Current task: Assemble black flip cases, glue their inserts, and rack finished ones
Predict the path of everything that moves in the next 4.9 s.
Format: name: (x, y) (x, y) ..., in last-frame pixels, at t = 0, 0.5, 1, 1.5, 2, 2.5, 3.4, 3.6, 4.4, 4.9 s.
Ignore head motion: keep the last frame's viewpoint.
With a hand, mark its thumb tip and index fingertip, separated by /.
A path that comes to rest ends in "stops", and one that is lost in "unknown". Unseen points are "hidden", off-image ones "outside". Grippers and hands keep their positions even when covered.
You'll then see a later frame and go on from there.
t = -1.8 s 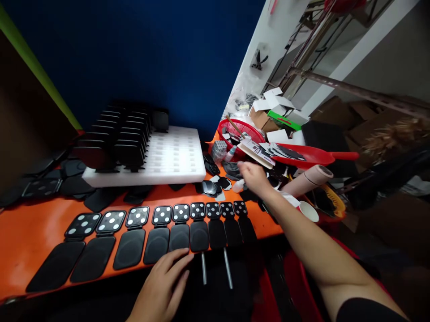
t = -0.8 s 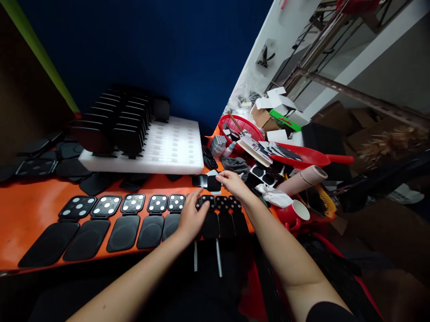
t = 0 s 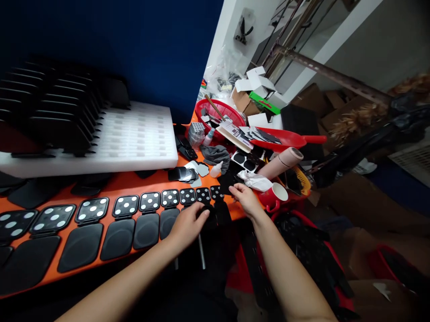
small white glue bottle: (216, 171) (216, 171) (215, 172) (234, 179) (233, 184) (233, 184) (232, 184) (233, 184) (236, 187) (219, 187)
left hand: (208, 211)/(208, 213) (223, 219)/(225, 219) (214, 215)/(214, 220) (221, 224)/(223, 226) (222, 224)/(223, 225) (222, 224)/(223, 225) (222, 224)/(223, 224) (222, 224)/(223, 224) (222, 223)/(223, 224) (209, 227)/(210, 230)
right hand: (226, 189)/(229, 194) (227, 187)/(229, 193) (226, 168)/(216, 172) (231, 175)/(232, 177) (232, 178)/(227, 182) (232, 178)/(226, 182) (229, 179)/(227, 181) (230, 179)/(229, 181) (233, 180)/(230, 184) (214, 182)/(212, 186)

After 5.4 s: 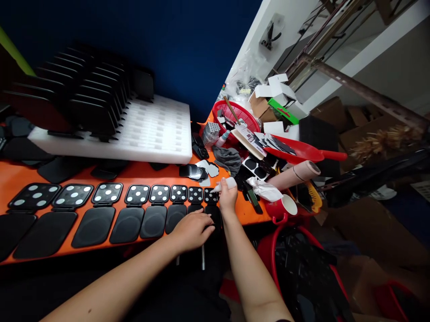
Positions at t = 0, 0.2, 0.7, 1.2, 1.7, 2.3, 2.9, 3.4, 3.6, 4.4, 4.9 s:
small white glue bottle: (226, 184) (227, 183) (211, 187) (213, 182) (202, 182) (193, 178) (176, 181) (170, 176) (173, 175) (153, 179) (150, 174)
left hand: (214, 227)/(214, 230) (214, 227)/(214, 230) (203, 228)/(203, 230) (202, 228)/(202, 230) (195, 231)/(196, 233) (189, 232)/(192, 234) (172, 232)/(175, 235) (172, 232)/(174, 235) (169, 232)/(172, 235) (148, 230)/(152, 234) (147, 230)/(151, 234)
right hand: (224, 178)/(224, 181) (225, 177)/(225, 180) (207, 181)/(204, 184) (209, 177)/(206, 179) (199, 176)/(197, 181) (188, 174)/(190, 177) (169, 177)/(171, 181) (163, 171)/(166, 175) (165, 170)/(169, 174) (144, 176)/(148, 180) (140, 169)/(145, 173)

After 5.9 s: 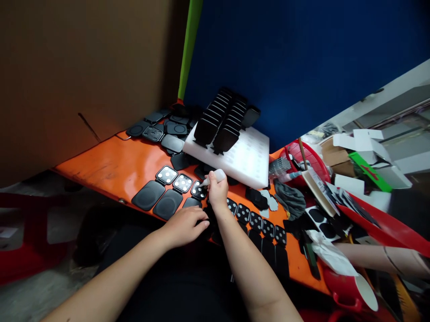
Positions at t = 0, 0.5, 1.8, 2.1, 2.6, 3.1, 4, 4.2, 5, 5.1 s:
small white glue bottle: (216, 176) (199, 172) hidden (182, 156) (275, 206) (292, 211) stops
black square insert: (290, 225) (290, 225) (290, 225) (290, 225) hidden hidden (283, 233) stops
black square insert: hidden hidden hidden hidden (186, 212) (231, 240) hidden hidden hidden hidden
left hand: (209, 222)/(207, 226) (190, 210)/(190, 214) (174, 202)/(175, 208) (174, 201)/(175, 207) (186, 218)/(180, 217) (234, 246)/(224, 251) (291, 283)/(289, 282) (287, 274)/(285, 272) (286, 273)/(284, 273) unknown
right hand: (212, 171)/(211, 175) (196, 167)/(194, 172) unknown

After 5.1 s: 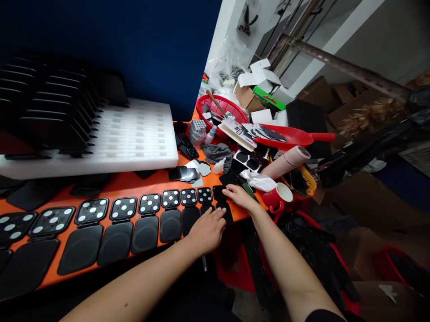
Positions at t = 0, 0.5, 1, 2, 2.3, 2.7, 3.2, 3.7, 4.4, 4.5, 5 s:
black square insert: hidden hidden hidden (223, 217) (220, 219) (216, 221) (210, 224) (214, 210) (203, 197) stops
right hand: (223, 190)/(230, 196) (222, 191)/(229, 195) (218, 190)/(227, 194) (236, 201)/(229, 206) (230, 206)/(223, 201) (214, 203)/(213, 197) (224, 204)/(218, 213) (219, 208)/(227, 213) (208, 194)/(216, 199) (208, 194)/(215, 199) (206, 194)/(212, 200)

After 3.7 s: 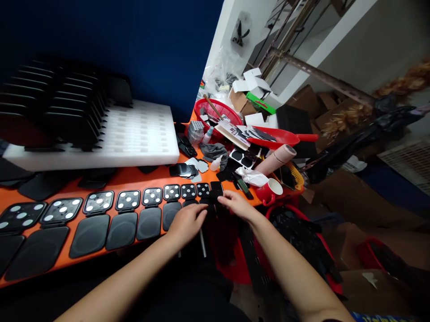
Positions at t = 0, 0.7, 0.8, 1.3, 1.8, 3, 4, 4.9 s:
black square insert: (213, 198) (203, 189) stops
black square insert: hidden hidden hidden hidden hidden (191, 170) (202, 199) (188, 190)
black square insert: hidden hidden hidden hidden hidden (191, 171) (170, 209) hidden
right hand: (217, 198)/(223, 203) (206, 187)/(213, 192) (206, 188)/(213, 192) (205, 188)/(209, 193) (206, 185)/(207, 189) (194, 165)/(196, 171) (205, 191)/(208, 197) (191, 189)/(195, 192)

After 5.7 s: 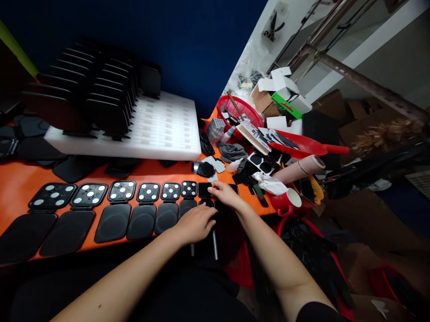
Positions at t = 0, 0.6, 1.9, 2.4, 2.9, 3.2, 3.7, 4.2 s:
black square insert: hidden hidden hidden hidden (223, 210) (206, 212) (188, 190) (188, 189)
left hand: (214, 222)/(217, 218) (214, 222)/(218, 217) (215, 226)/(222, 223) (225, 230)/(233, 229) (222, 218)/(225, 208) (204, 223)/(205, 205) (189, 217)/(193, 219) (189, 217)/(193, 221)
right hand: (208, 189)/(212, 193) (207, 190)/(210, 193) (225, 189)/(217, 183) (222, 205)/(214, 194) (233, 193)/(225, 197) (210, 218)/(215, 220) (194, 187)/(198, 192) (191, 187)/(197, 192)

